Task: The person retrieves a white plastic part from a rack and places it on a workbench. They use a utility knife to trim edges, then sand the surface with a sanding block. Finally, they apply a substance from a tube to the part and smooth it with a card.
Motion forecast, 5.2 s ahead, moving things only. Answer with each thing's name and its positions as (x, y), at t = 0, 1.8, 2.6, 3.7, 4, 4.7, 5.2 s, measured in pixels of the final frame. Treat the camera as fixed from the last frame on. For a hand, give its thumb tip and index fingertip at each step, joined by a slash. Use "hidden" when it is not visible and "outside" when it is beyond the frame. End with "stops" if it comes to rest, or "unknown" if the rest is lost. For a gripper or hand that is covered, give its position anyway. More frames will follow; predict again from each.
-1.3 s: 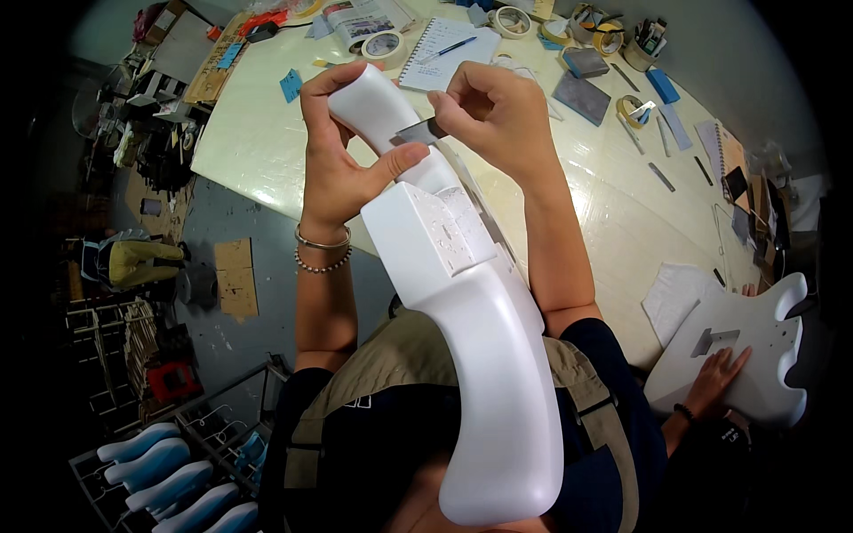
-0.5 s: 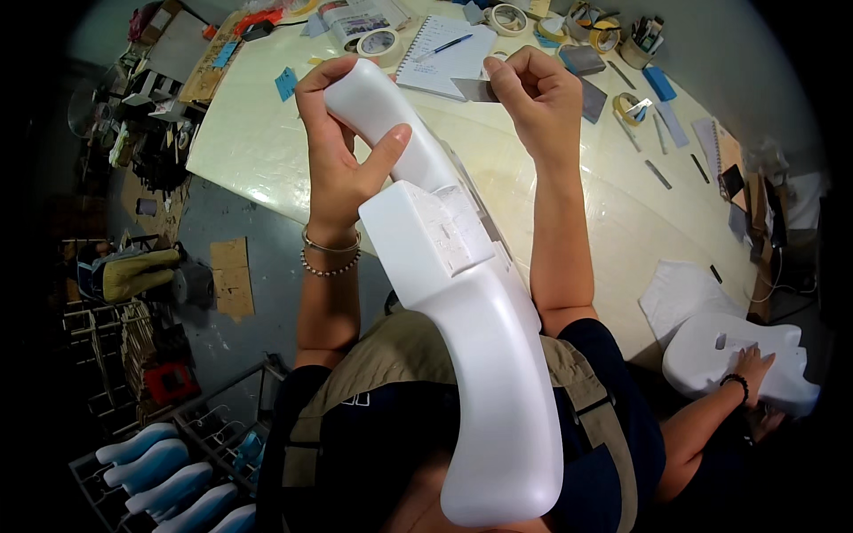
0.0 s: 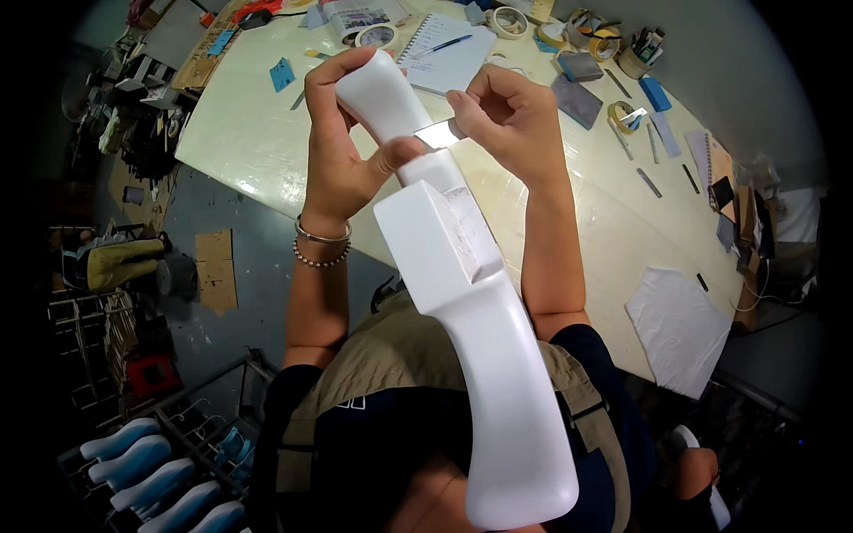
white guitar body: (456, 264) (452, 259) (452, 262) (472, 242) (515, 234) (451, 180) (391, 201)
blade with yellow taped handle: (446, 132) (430, 127) (431, 129) (545, 72) (558, 83) (554, 148) (554, 148)
left hand: (425, 144)/(359, 52) (441, 147)/(364, 51) (442, 151)/(362, 52) (421, 68)/(385, 41) (428, 48)/(427, 33) (363, 19)/(384, 9) (244, 363)/(164, 199)
right hand: (452, 100)/(468, 113) (441, 96)/(463, 111) (444, 98)/(464, 110) (550, 52)/(551, 77) (562, 74)/(560, 94) (533, 302)/(537, 182) (380, 285)/(370, 231)

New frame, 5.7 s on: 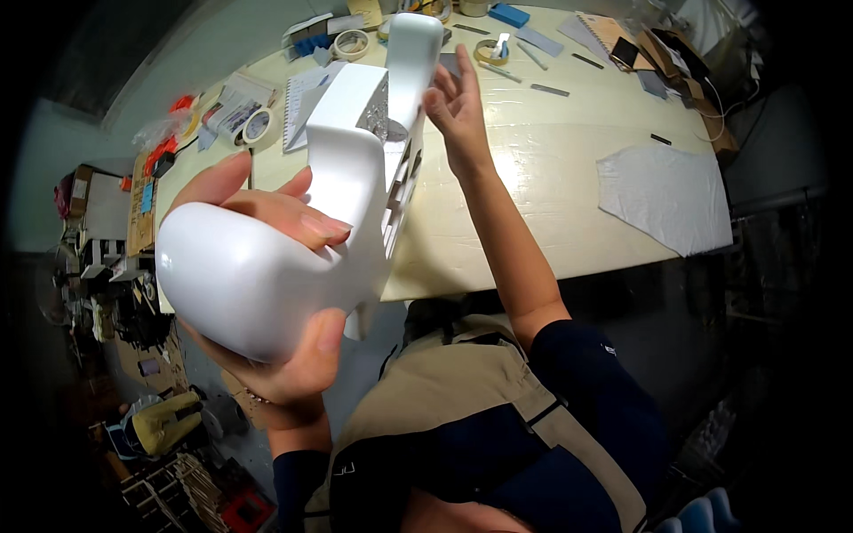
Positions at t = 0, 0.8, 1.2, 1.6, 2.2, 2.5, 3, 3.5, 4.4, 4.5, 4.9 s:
white guitar body: (353, 193) (344, 158) (304, 192) (320, 219) (303, 270) (289, 252) (282, 185) (250, 198) (265, 217) stops
blade with yellow taped handle: (441, 121) (441, 121) (441, 121) (441, 121) (441, 121) (441, 121) (442, 129) (366, 67) (274, 189) (281, 189) (285, 189)
left hand: (331, 320)/(209, 152) (209, 211)/(207, 71) (165, 264)/(164, 212) (323, 221)/(243, 199) (243, 301)/(175, 215) (175, 233)/(147, 178) (254, 97)/(171, 65) (256, 149)/(118, 122) (296, 231)/(225, 133) (298, 234)/(225, 136) unknown
right hand: (422, 94)/(461, 52) (430, 53)/(454, 25) (454, 104)/(437, 89) (477, 225)/(474, 195) (495, 331)/(490, 283) (502, 174)/(495, 181) (448, 129)/(459, 127) (395, 71)/(386, 65) (333, 183)/(330, 152) (343, 185)/(337, 151) (343, 190)/(339, 152)

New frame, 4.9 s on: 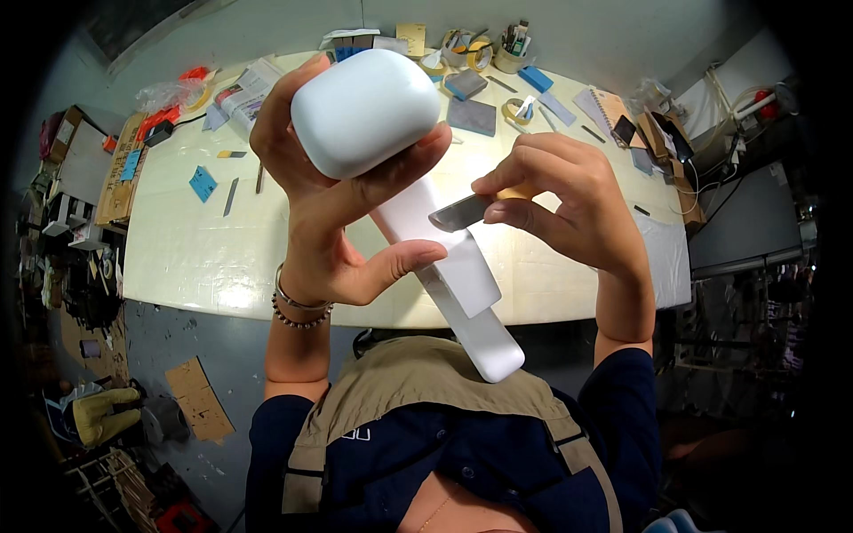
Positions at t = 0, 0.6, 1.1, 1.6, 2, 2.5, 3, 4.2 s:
white guitar body: (420, 227) (421, 228) (421, 230) (422, 232) (420, 231) (420, 229) (418, 231) (343, 234)
blade with yellow taped handle: (475, 208) (475, 207) (489, 203) (481, 208) (478, 207) (475, 203) (510, 170) (476, 214)
right hand: (487, 220)/(495, 187) (487, 219)/(492, 186) (492, 216)/(502, 182) (487, 217)/(498, 189) (488, 215)/(495, 187) (485, 209)/(496, 179) (508, 174)/(507, 153) (481, 190)/(484, 189)

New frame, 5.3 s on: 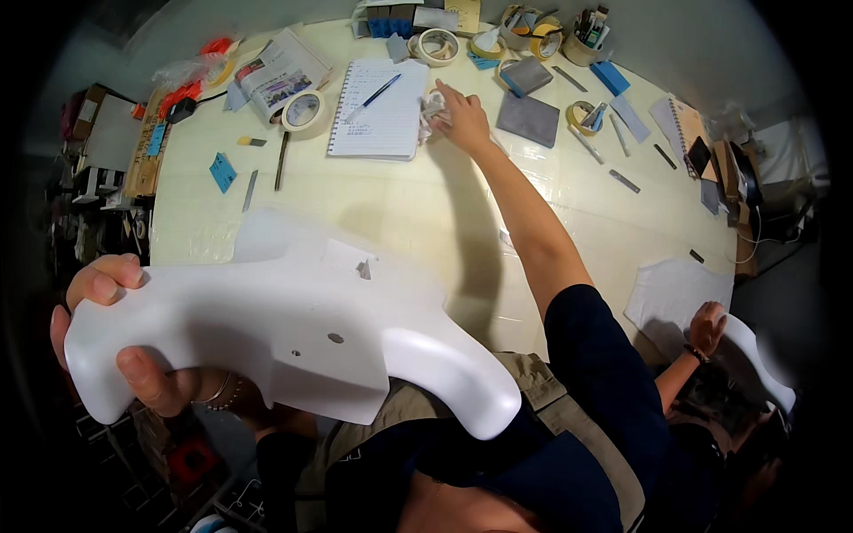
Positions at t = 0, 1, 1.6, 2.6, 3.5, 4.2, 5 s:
white guitar body: (313, 313) (327, 293) (338, 296) (334, 293) (327, 467) (348, 447) (361, 452)
blue and gray sandpaper sheet: (629, 119) (629, 119) (629, 119) (639, 152) (426, 410) (454, 415) (449, 403)
small crumpled white rag: (435, 115) (477, 142) (477, 142) (477, 142) hidden hidden hidden
left hand: (125, 353)/(57, 287) (151, 286)/(67, 284) (99, 337)/(46, 264) (148, 197)/(82, 132) (334, 438)/(164, 341) (401, 416)/(323, 377) (430, 424)/(375, 376)
right hand: (447, 119)/(445, 95) (520, 176)/(520, 179) (558, 176)/(558, 173) (605, 153)/(630, 123) (438, 407)/(379, 403) (458, 391)/(389, 405) (449, 380)/(392, 394)

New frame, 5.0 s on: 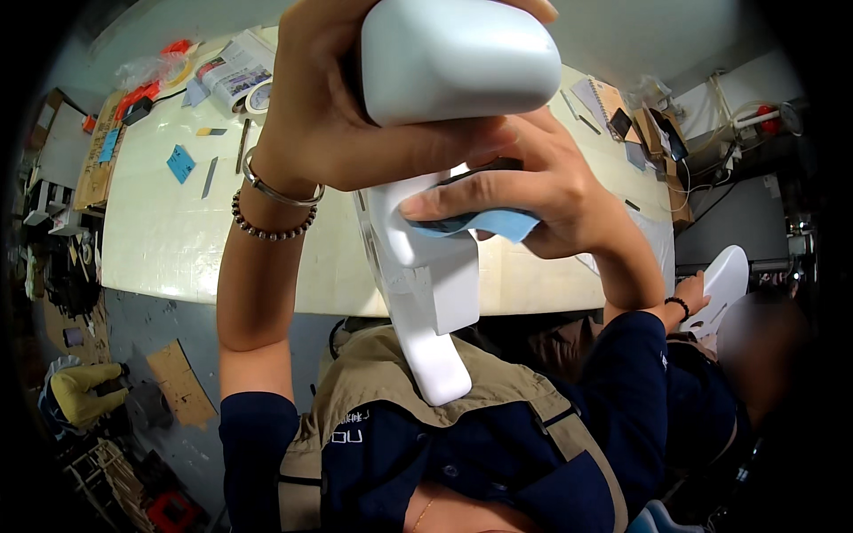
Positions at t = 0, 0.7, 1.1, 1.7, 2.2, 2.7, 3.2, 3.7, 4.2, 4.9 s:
white guitar body: (420, 233) (418, 223) (432, 215) (448, 222) (445, 222) (456, 224) (446, 229) (459, 229) (477, 219) (462, 214)
blue and gray sandpaper sheet: (477, 220) (541, 215) (519, 198) (569, 219) (536, 210) (529, 207) (526, 212) (522, 221) (523, 214) (523, 213)
left hand: (493, 143)/(486, 10) (496, 153)/outside (520, 142)/(532, 4) (534, 170)/(544, 22) (526, 157)/(542, 18) (530, 153)/(550, 14) (528, 157)/(558, 25) (532, 159)/(562, 27) (549, 156)/(570, 23) (525, 141)/(557, 24)
right hand: (464, 223)/(422, 216) (513, 248)/(472, 213) (474, 216)/(439, 208) (505, 245)/(480, 221) (467, 230)/(440, 217) (472, 235)/(443, 214) (466, 219)/(436, 212) (478, 233)/(448, 225) (488, 227)/(462, 218) (505, 229)/(480, 216)

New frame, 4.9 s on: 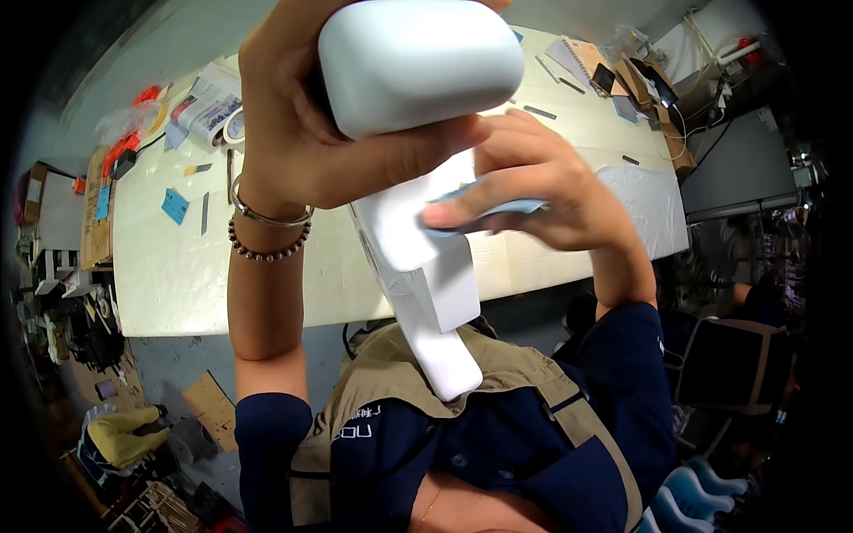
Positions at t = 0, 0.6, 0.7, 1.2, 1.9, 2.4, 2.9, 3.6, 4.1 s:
white guitar body: (413, 229) (401, 206) (410, 197) (430, 191) (372, 157) (368, 136) (375, 131) (360, 156) (354, 139)
blue and gray sandpaper sheet: (486, 212) (546, 192) (519, 174) (577, 182) (436, 112) (448, 97) stops
thin white and green tube: hidden hidden hidden hidden (501, 93) (501, 93) (488, 81) outside outside
left hand: (472, 135)/outside (497, 87)/outside (496, 87)/outside (492, 90)/outside (263, 87)/outside (232, 81)/outside outside unknown
right hand: (487, 222)/(454, 216) (607, 222)/(491, 155) (586, 213)/(479, 159) (636, 149)/(543, 171) (424, 119)/(434, 100) (520, 99)/(523, 93) (493, 90)/(491, 91) (507, 52)/(501, 46) (529, 128)/(537, 125)

